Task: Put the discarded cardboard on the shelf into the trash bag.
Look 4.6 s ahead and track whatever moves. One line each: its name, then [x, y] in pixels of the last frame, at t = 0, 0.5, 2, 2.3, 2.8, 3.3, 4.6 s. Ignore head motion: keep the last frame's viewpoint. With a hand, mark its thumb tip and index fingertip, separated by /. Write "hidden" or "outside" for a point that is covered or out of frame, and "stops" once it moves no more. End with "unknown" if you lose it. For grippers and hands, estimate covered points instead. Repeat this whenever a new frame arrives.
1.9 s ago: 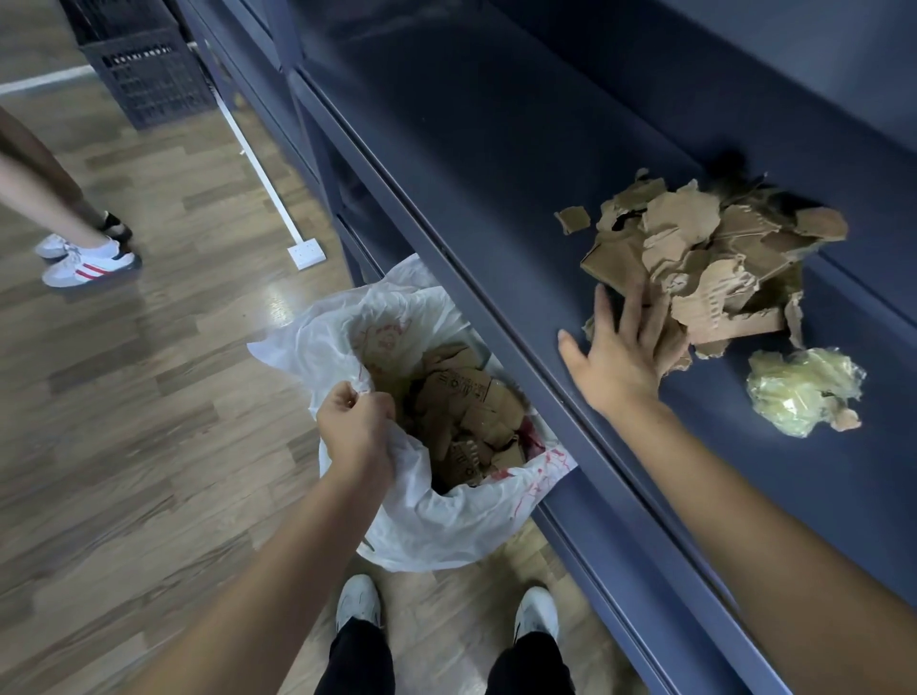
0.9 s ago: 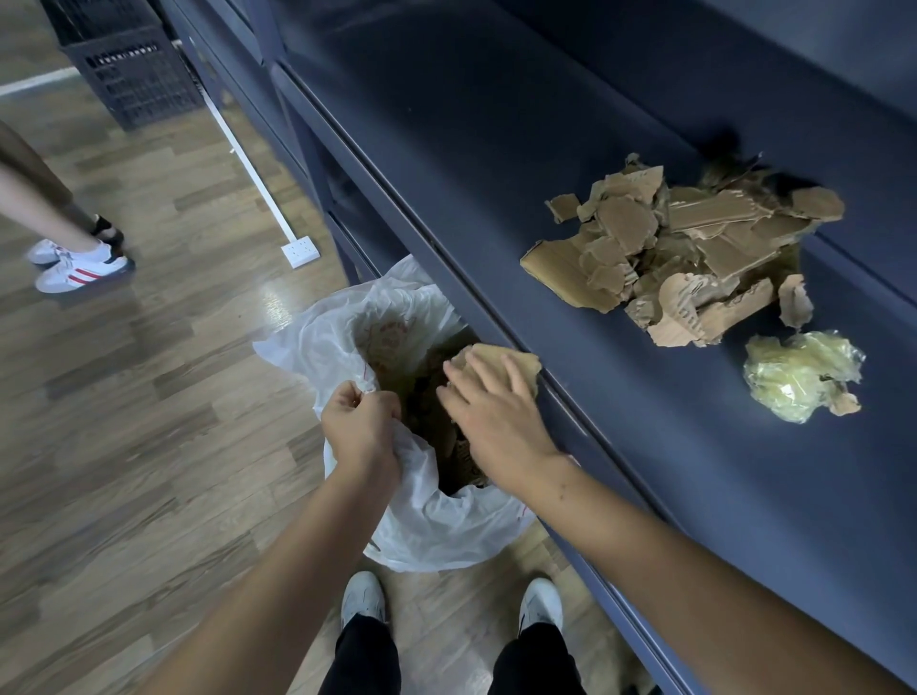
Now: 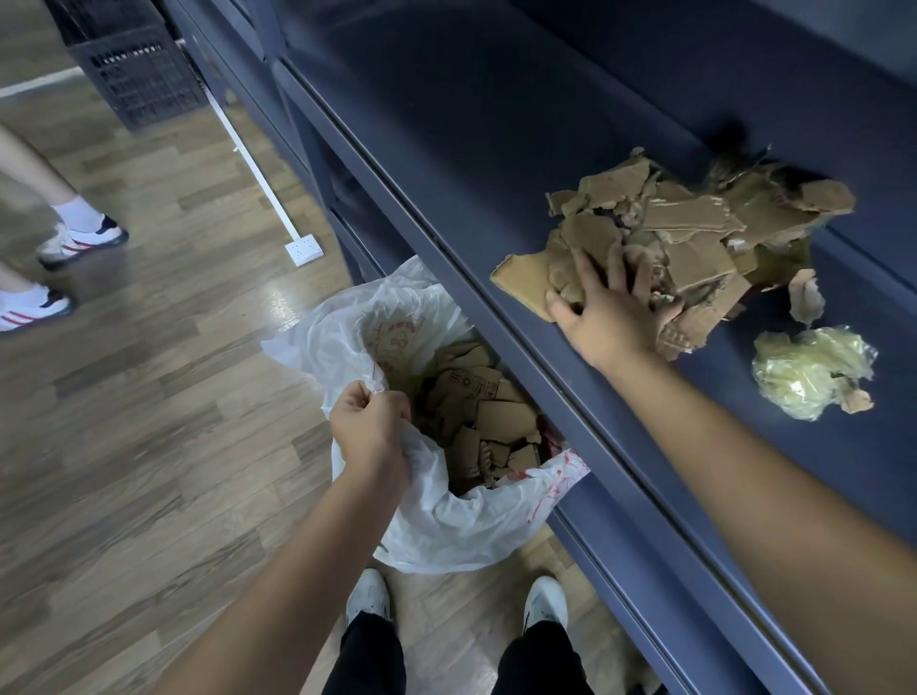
bin lined with white plastic trash bag: [437, 423] [440, 424] [434, 419] [442, 415] [430, 390] [430, 387] [439, 403]
pile of torn cardboard scraps: [666, 255] [642, 273] [679, 220] [679, 220] [660, 214] [639, 224] [755, 225]
left hand: [399, 421]/[369, 413] [401, 419]/[371, 413] [413, 416]/[384, 410] [408, 412]/[378, 404] [398, 383]/[367, 374] [404, 371]/[375, 362] [419, 390]/[395, 381]
right hand: [549, 291]/[577, 245] [515, 332]/[537, 275] [470, 416]/[451, 414] [535, 301]/[537, 258] [541, 210]/[582, 164] [530, 225]/[561, 189] [452, 406]/[432, 361]

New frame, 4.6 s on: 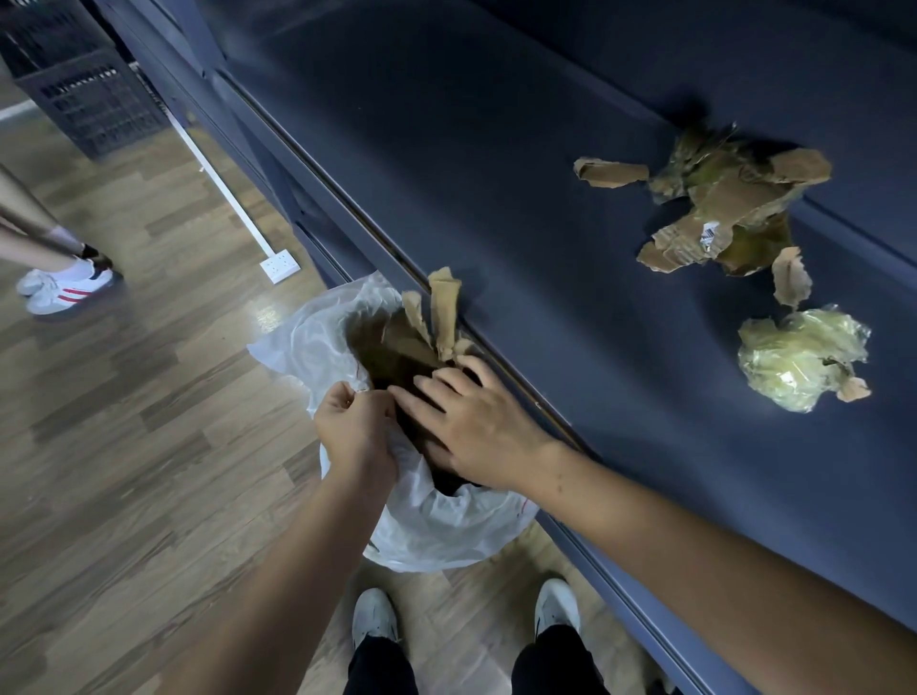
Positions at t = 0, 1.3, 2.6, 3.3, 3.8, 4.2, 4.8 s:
bin lined with white plastic trash bag: [408, 427] [452, 462] [470, 482] [446, 471] [454, 469] stops
pile of torn cardboard scraps: [724, 203] [724, 203] [724, 203] [724, 203] [720, 202] [705, 223] [603, 279]
crumpled yellowish tape wad: [800, 358] [800, 358] [810, 361] [647, 434] [527, 488] [533, 490] [534, 486]
left hand: [387, 414]/[357, 410] [417, 448]/[395, 451] [439, 465]/[415, 469] [425, 452]/[400, 455] [423, 453]/[397, 455] [426, 451]/[398, 454] [430, 443]/[406, 449]
right hand: [422, 429]/[398, 382] [604, 318]/[612, 262] [664, 321]/[701, 277] [486, 421]/[439, 384] [626, 235]/[670, 162] [616, 264]/[643, 216] [532, 340]/[539, 296]

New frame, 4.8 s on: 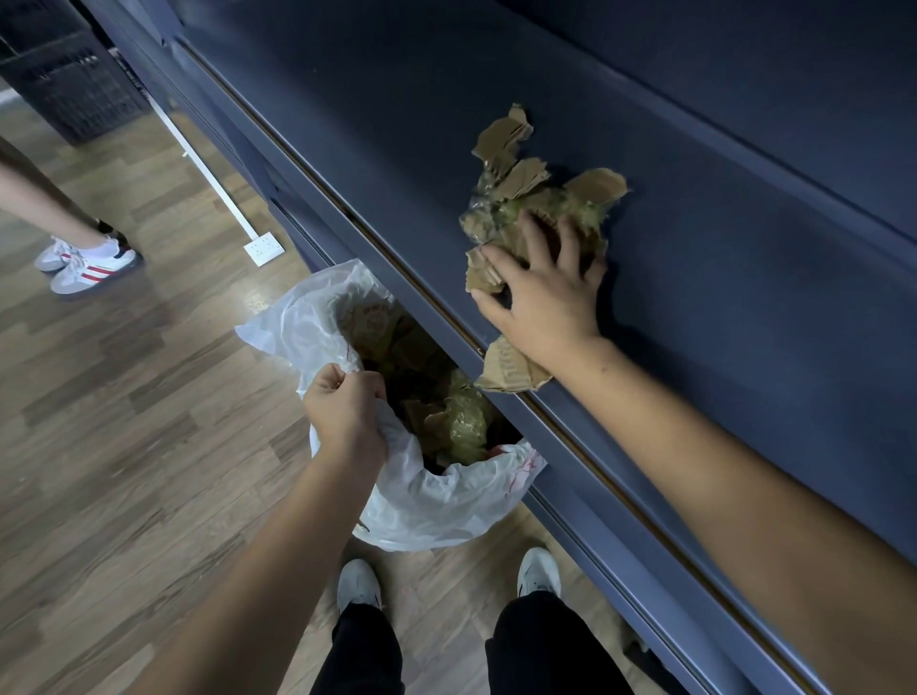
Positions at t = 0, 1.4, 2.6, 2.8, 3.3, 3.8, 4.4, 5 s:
bin lined with white plastic trash bag: [401, 411] [399, 408] [398, 404] [399, 401] [388, 402] [385, 403] [394, 400] [386, 393]
pile of torn cardboard scraps: [537, 222] [476, 255] [489, 289] [488, 299] [408, 347] [391, 371] [420, 385] [410, 376]
left hand: [377, 392]/[348, 393] [375, 390]/[346, 388] [372, 387]/[342, 380] [374, 383]/[344, 378] [366, 386]/[342, 381] [367, 393]/[340, 386] [367, 386]/[336, 381] [358, 382]/[328, 372]
right hand: [477, 290]/[485, 248] [515, 276]/[470, 237] [495, 253]/[501, 200] [487, 279]/[514, 220] [391, 359]/[413, 285] [416, 402]/[397, 362] [518, 206]/[543, 158] [467, 183]/[501, 134]

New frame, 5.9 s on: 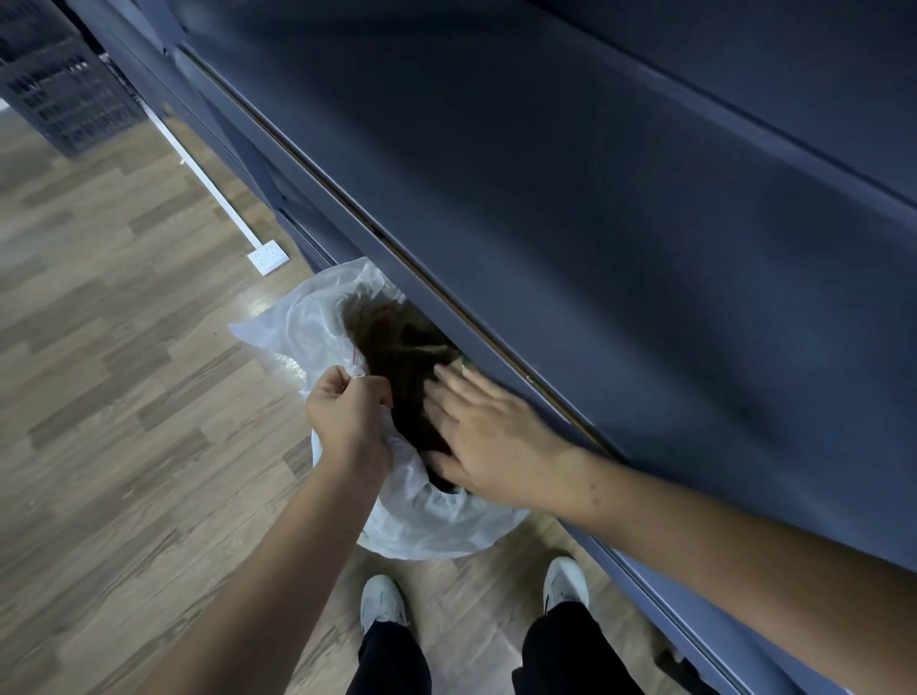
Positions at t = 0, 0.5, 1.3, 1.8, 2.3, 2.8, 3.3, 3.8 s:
bin lined with white plastic trash bag: [401, 416] [403, 419] [372, 465] [393, 504] [420, 525] [428, 517] [415, 517] [346, 559]
pile of torn cardboard scraps: [413, 373] [426, 401] [380, 474] [400, 515] [429, 530] [438, 521] [422, 524] [359, 562]
left hand: [383, 403]/[354, 397] [359, 431]/[326, 423] [296, 518]/[281, 497] [338, 558]/[331, 554] [386, 576]/[375, 585] [388, 556]/[389, 568] [375, 535]/[373, 527] [330, 476]/[319, 435]
right hand: [416, 444]/[417, 382] [405, 435]/[401, 398] [476, 415]/[474, 424] [474, 454]/[470, 464] [483, 485]/[479, 489] [484, 487]/[483, 480] [442, 492]/[445, 465] [367, 467]/[377, 425]

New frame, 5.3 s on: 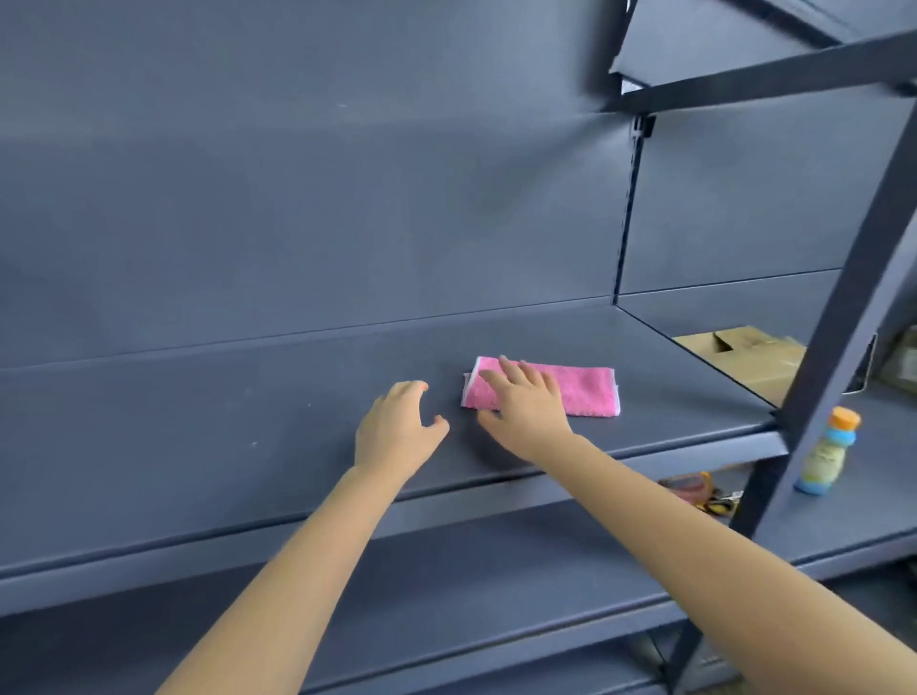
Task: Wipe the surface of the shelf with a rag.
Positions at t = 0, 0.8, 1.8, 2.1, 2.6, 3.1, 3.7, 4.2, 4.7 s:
folded pink rag: [545, 388] [567, 400] [621, 370] [633, 398] [611, 343] [568, 334] [553, 382] [558, 345] [461, 406]
left hand: [437, 411]/[421, 379] [505, 391]/[495, 383] [540, 369]/[526, 343] [500, 363]/[482, 343] [502, 359]/[478, 340] [503, 360]/[480, 340] [494, 362]/[479, 345] [488, 357]/[476, 341] [370, 372]/[355, 359]
right hand: [481, 406]/[480, 367] [535, 394]/[524, 374] [590, 360]/[588, 343] [600, 387]/[592, 362] [584, 333]/[589, 323] [546, 327]/[546, 318] [518, 377]/[515, 355] [533, 338]/[534, 326] [437, 410]/[428, 383]

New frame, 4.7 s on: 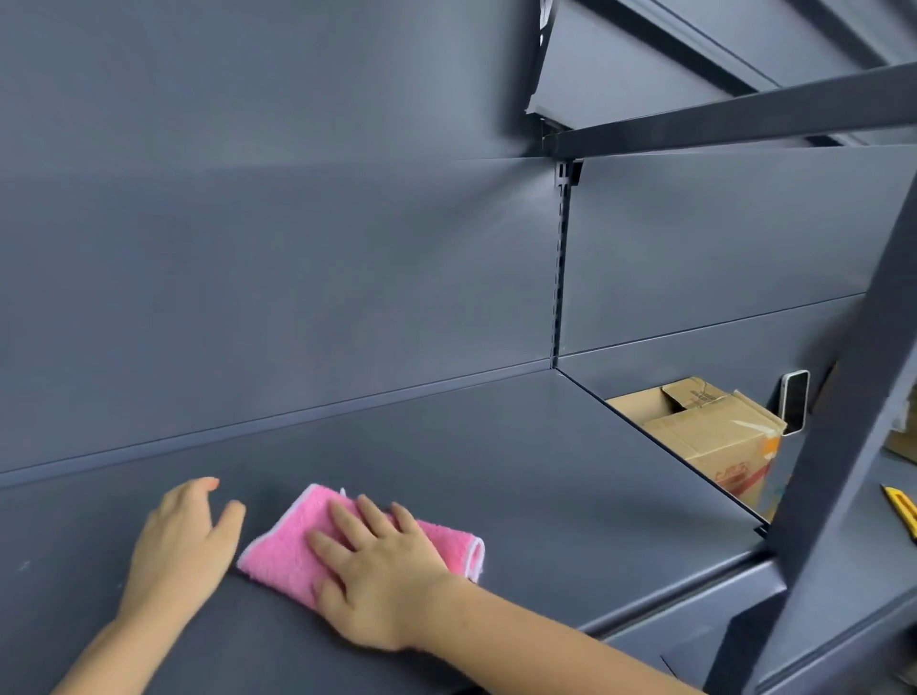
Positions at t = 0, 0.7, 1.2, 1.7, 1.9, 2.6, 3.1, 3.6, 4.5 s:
folded pink rag: [358, 556] [396, 476] [332, 449] [270, 580] [325, 571] [197, 646] [339, 495] [232, 469] [66, 609]
left hand: [225, 513]/[209, 489] [205, 543]/[187, 515] [196, 545]/[187, 515] [185, 553]/[180, 521] [194, 547]/[189, 518] [129, 537]/[135, 507] [120, 534]/[127, 509] [122, 527]/[122, 500] outside
right hand: [319, 575]/[313, 521] [359, 474]/[368, 442] [299, 452]/[315, 423] [194, 612]/[207, 542] [273, 584]/[283, 521] [124, 674]/[160, 585] [292, 493]/[314, 454] [182, 478]/[208, 446] outside/[32, 561]

